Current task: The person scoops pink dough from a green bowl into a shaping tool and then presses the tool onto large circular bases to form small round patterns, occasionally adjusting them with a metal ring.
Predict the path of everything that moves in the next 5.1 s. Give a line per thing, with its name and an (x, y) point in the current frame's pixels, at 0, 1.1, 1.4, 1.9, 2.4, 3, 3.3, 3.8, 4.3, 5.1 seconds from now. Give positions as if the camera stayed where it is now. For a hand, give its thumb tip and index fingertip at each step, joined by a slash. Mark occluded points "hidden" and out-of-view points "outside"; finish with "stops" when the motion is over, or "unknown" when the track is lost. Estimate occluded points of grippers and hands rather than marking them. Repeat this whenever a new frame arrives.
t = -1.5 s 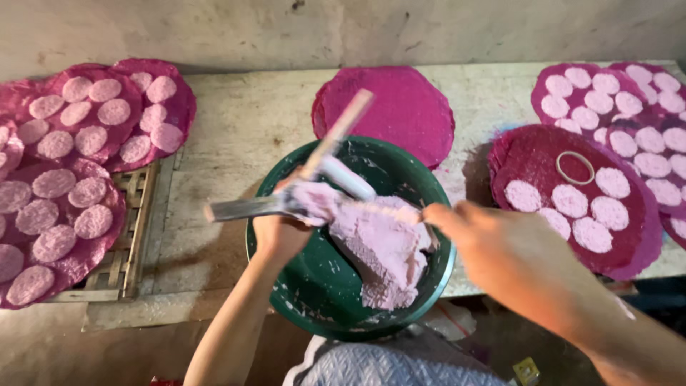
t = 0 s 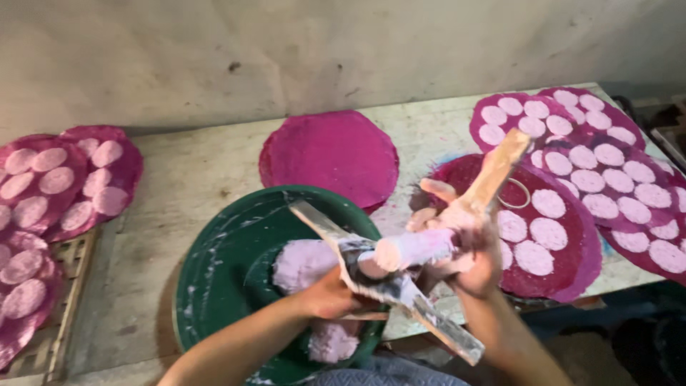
wooden dough press with brass nozzle: (407, 263) (633, 215) (649, 229) (615, 200) (609, 215) (650, 238) (663, 242) (550, 214) (512, 194) (491, 193)
dark red mesh mat with dough rounds: (520, 225) (482, 219) (480, 221) (486, 221) (481, 225) (497, 234) stops
round tray stacked with mesh mats: (525, 231) (485, 223) (480, 224) (484, 222) (480, 223) (494, 231) stops
left hand: (377, 299)/(393, 274) (441, 158)/(428, 146) (422, 180)/(419, 170) (473, 231)/(445, 186) (418, 203)/(396, 202) (419, 220)/(411, 212) (462, 239)/(426, 204) (490, 192)/(471, 176) (447, 172)/(448, 158) (418, 165)/(427, 163)
right hand: (486, 230)/(451, 186) (637, 275)/(596, 238) (646, 288)/(617, 250) (621, 256)/(584, 227) (590, 263)/(586, 244) (600, 277)/(612, 268) (606, 279)/(617, 264) (593, 261)/(550, 250) (558, 195)/(556, 237) (524, 192)/(545, 224)

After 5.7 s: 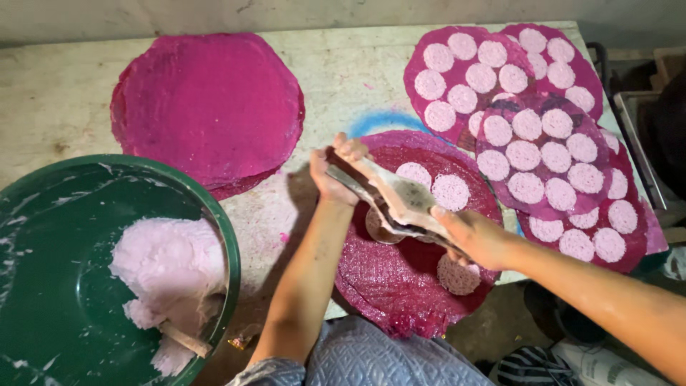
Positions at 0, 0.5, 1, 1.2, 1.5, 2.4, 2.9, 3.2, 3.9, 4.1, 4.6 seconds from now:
wooden dough press with brass nozzle: (399, 204) (400, 191) (490, 209) (517, 220) (532, 228) (546, 237) (546, 265) (455, 277) (436, 259) (446, 252) (429, 254)
metal ring: (384, 225) (384, 225) (394, 229) (398, 229) (403, 230) (426, 259) (428, 268) (421, 279) stops
left hand: (316, 145)/(335, 148) (327, 132)/(342, 136) (405, 255)/(371, 209) (401, 251)/(393, 216) (400, 258)/(402, 229) (426, 286)/(397, 231) (428, 294)/(418, 238) (372, 185)/(418, 197) (353, 189)/(372, 205) (370, 187)/(384, 203) (353, 183)/(370, 202)
right hand: (435, 209)/(449, 250) (438, 206)/(442, 233) (526, 269)/(472, 237) (551, 283)/(498, 241) (561, 293)/(511, 249) (578, 297)/(521, 254) (575, 331)/(513, 306) (507, 287)/(484, 324) (478, 265)/(494, 307) (491, 267)/(489, 281) (470, 268)/(464, 283)

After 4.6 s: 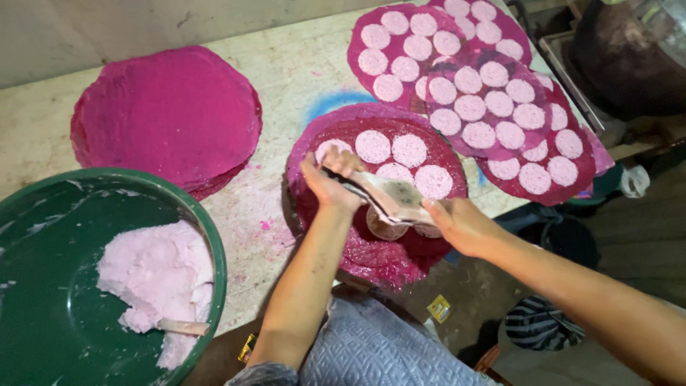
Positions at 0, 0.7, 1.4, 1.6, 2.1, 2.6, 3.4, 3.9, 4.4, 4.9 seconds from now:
wooden dough press with brass nozzle: (392, 199) (404, 182) (480, 184) (498, 200) (522, 211) (492, 190) (331, 383) outside outside outside
wooden spatula: (183, 327) (183, 327) (183, 327) (183, 327) (183, 327) (183, 327) (183, 327) (168, 333) (153, 339) (150, 381)
metal ring: (387, 221) (387, 221) (398, 218) (398, 218) (391, 211) (358, 223) (348, 241) stops
left hand: (312, 152)/(330, 165) (331, 133)/(355, 142) (379, 236)/(389, 209) (391, 232)/(390, 194) (395, 240)/(378, 185) (373, 244)/(338, 184) outside/(299, 370) outside (17, 340)/outside outside
right hand: (428, 201)/(429, 219) (444, 190)/(443, 204) (508, 219)/(473, 233) (523, 239)/(481, 245) (542, 252)/(496, 244) (503, 227)/(472, 236) outside/(365, 380) (210, 294)/(220, 277) (184, 352)/(166, 330) (184, 371)/(184, 366)

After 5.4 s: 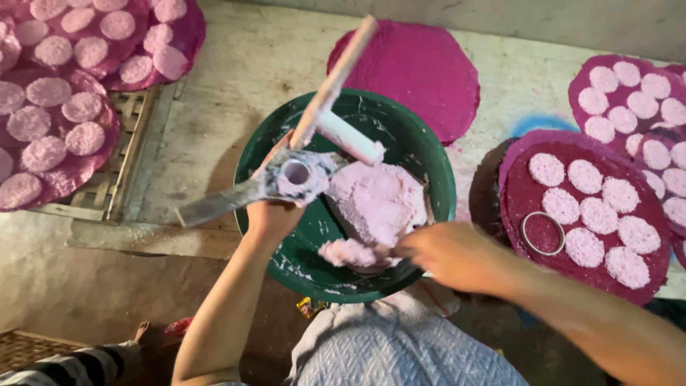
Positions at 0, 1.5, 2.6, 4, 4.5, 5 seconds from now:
wooden dough press with brass nozzle: (295, 169) (332, 164) (432, 180) (680, 220) (603, 202) (601, 194)
wooden spatula: (375, 254) (365, 138) (398, 239) stops
left hand: (320, 177)/(296, 133) (341, 185)/(332, 143) (397, 215)/(411, 197) (579, 158)/(628, 122) (501, 149)/(515, 152) (512, 142)/(523, 147)
right hand: (416, 258)/(408, 252) (417, 204)/(409, 163) (533, 209)/(525, 154) outside/(645, 257) (632, 212)/(623, 250) (637, 210)/(624, 233)

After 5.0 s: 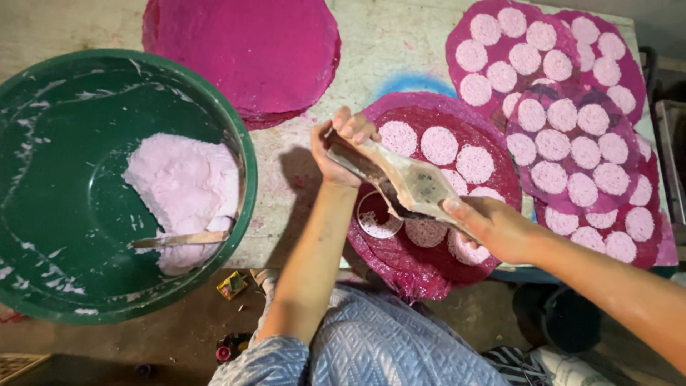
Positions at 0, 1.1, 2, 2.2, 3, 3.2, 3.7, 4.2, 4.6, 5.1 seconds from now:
wooden dough press with brass nozzle: (407, 188) (394, 177) (280, 100) (289, 95) stops
metal ring: (379, 214) (379, 214) (379, 214) (379, 214) (380, 212) (376, 212) (341, 193) (298, 199) stops
dark red mesh mat with dough rounds: (431, 195) (431, 195) (431, 195) (431, 195) (431, 195) (431, 195) (431, 195) (429, 202) (425, 204) (454, 195)
left hand: (328, 122)/(337, 128) (309, 103)/(328, 112) (204, 257)/(221, 248) (259, 261)/(279, 250) (380, 227)/(382, 195) (382, 228)/(377, 184) (370, 225)/(334, 171) (351, 197)/(347, 172) (367, 168)/(368, 147) (405, 146)/(421, 121)
right hand: (451, 205)/(453, 228) (433, 193)/(431, 213) (300, 135)/(307, 121) (381, 141)/(386, 123) (570, 252)/(572, 248) (566, 247)/(568, 242) (556, 249)/(558, 242) (514, 215)/(524, 210) (510, 215)/(519, 213) (558, 186)/(559, 187)

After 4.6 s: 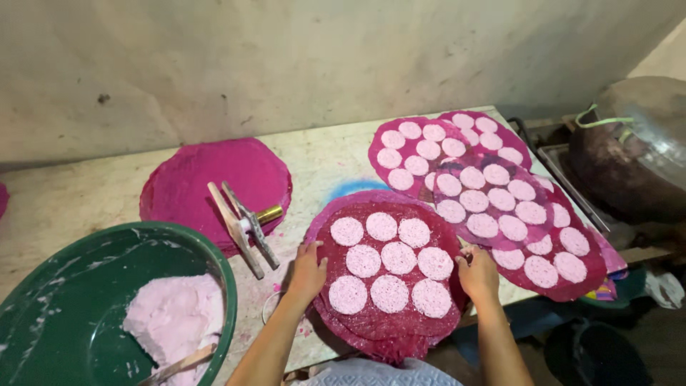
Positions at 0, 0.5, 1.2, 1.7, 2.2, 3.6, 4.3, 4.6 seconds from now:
metal ring: (274, 310) (274, 310) (274, 310) (274, 310) (274, 310) (293, 304) (348, 290) (344, 282)
dark red mesh mat with dough rounds: (388, 273) (399, 256) (368, 158) stops
left hand: (325, 259)/(321, 241) (339, 230)/(344, 208) (313, 136)/(299, 123) (371, 236)/(355, 211) (327, 262)/(309, 248) (155, 377)/(152, 343) (102, 362)/(112, 345) (91, 367)/(104, 346)
right hand: (458, 257)/(465, 253) (462, 220)/(465, 221) (441, 150)/(451, 143) (410, 246)/(419, 220) (450, 268)/(483, 239) (285, 320)/(282, 315) (314, 290)/(320, 266) (263, 251)/(277, 233)

